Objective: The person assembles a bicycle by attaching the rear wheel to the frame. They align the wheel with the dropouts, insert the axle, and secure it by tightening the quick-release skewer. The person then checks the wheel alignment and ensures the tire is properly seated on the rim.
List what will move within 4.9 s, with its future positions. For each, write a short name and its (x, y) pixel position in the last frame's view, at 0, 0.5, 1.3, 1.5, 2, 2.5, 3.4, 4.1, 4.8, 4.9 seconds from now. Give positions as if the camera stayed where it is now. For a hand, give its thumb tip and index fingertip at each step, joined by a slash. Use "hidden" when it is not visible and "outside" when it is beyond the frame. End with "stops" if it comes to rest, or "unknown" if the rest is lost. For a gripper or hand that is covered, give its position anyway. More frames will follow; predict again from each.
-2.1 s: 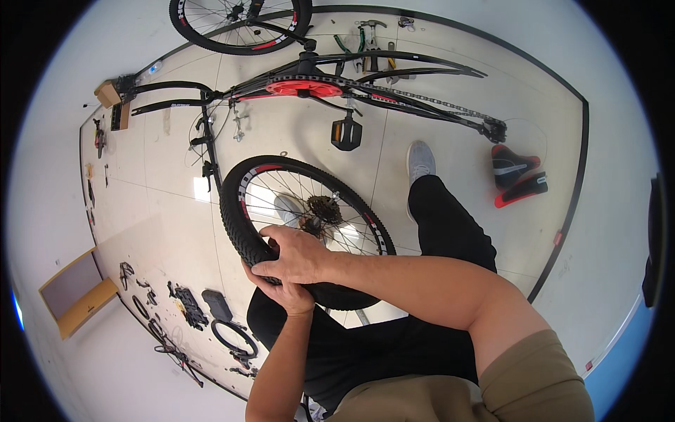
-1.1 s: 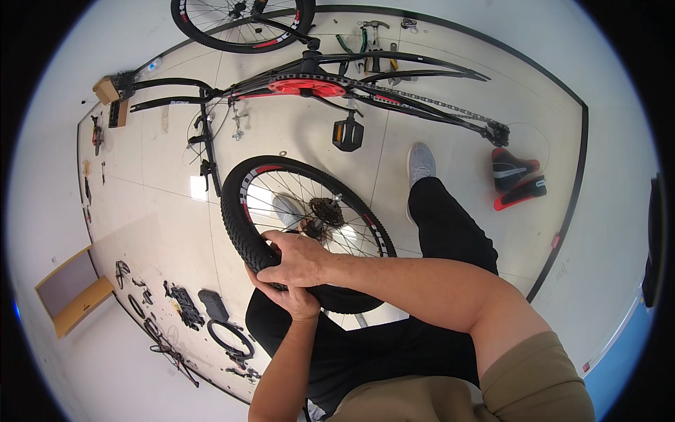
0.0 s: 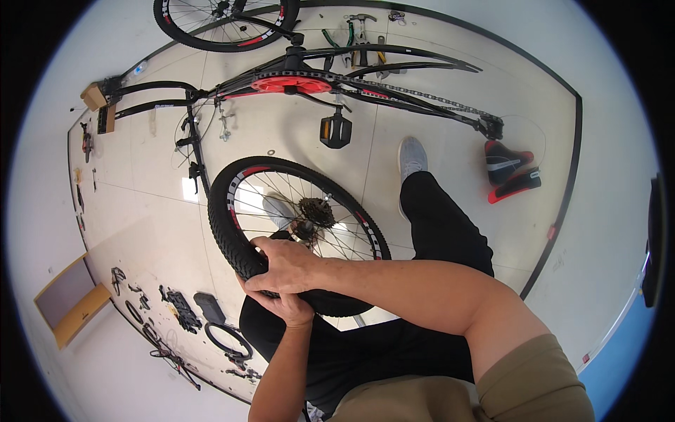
rear bicycle wheel with cassette: (299, 233) (299, 234) (298, 233) (298, 232) (298, 232) (284, 224) (274, 213) (283, 219) (261, 240) (260, 248)
left hand: (280, 280)/(242, 270) (281, 281)/(243, 270) (280, 278)/(243, 266) (279, 277)/(244, 267) (277, 276)/(246, 263) (227, 240)/(211, 227) (168, 188)/(194, 185) (301, 277)/(275, 267) (185, 272)/(201, 258) (171, 283)/(190, 264)
right hand: (253, 285)/(260, 249) (253, 287)/(260, 250) (253, 285)/(259, 250) (253, 285)/(260, 250) (250, 281)/(259, 244) (244, 263)/(258, 230) (263, 282)/(250, 233) (239, 267)/(239, 219) (250, 221)/(258, 202) (251, 223)/(259, 203)

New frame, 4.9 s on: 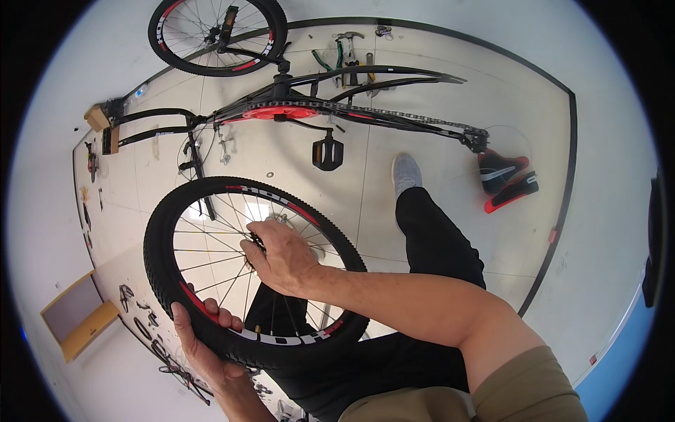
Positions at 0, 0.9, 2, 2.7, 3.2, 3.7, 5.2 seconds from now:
rear bicycle wheel with cassette: (255, 269) (273, 232) (270, 229) (267, 227) (264, 233) (261, 251) (272, 237)
left hand: (175, 302)/(192, 285) (197, 231)/(216, 239) (189, 216)/(205, 222) (187, 234)/(210, 226) (241, 275)/(252, 260) (207, 281)/(216, 267) (234, 240)/(233, 238)
right hand: (246, 246)/(254, 228) (251, 297)/(247, 262) (250, 292)/(252, 257) (258, 294)/(242, 249) (260, 276)/(248, 251) (273, 252)/(266, 233) (281, 293)/(258, 252)

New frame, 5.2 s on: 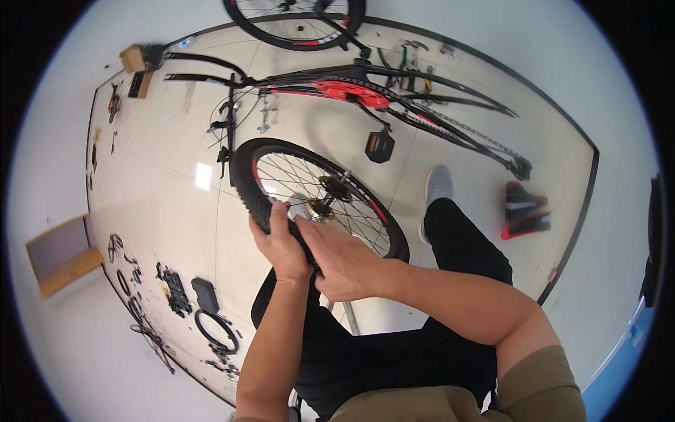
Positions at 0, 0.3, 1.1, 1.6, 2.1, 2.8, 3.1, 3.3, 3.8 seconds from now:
rear bicycle wheel with cassette: (320, 209) (304, 207) (344, 214) (351, 209) (356, 202) (353, 204) (356, 202) (359, 197) (356, 202)
left hand: (278, 203)/(273, 201) (287, 201)/(270, 200) (226, 345)/(220, 327) (226, 355)/(221, 335) (233, 340)/(235, 333) stops
right hand: (315, 269)/(302, 221) (318, 259)/(305, 213) (383, 239)/(387, 203) (391, 234)/(399, 201) (399, 227)/(409, 190) (397, 227)/(406, 198) (397, 223)/(408, 193) stops

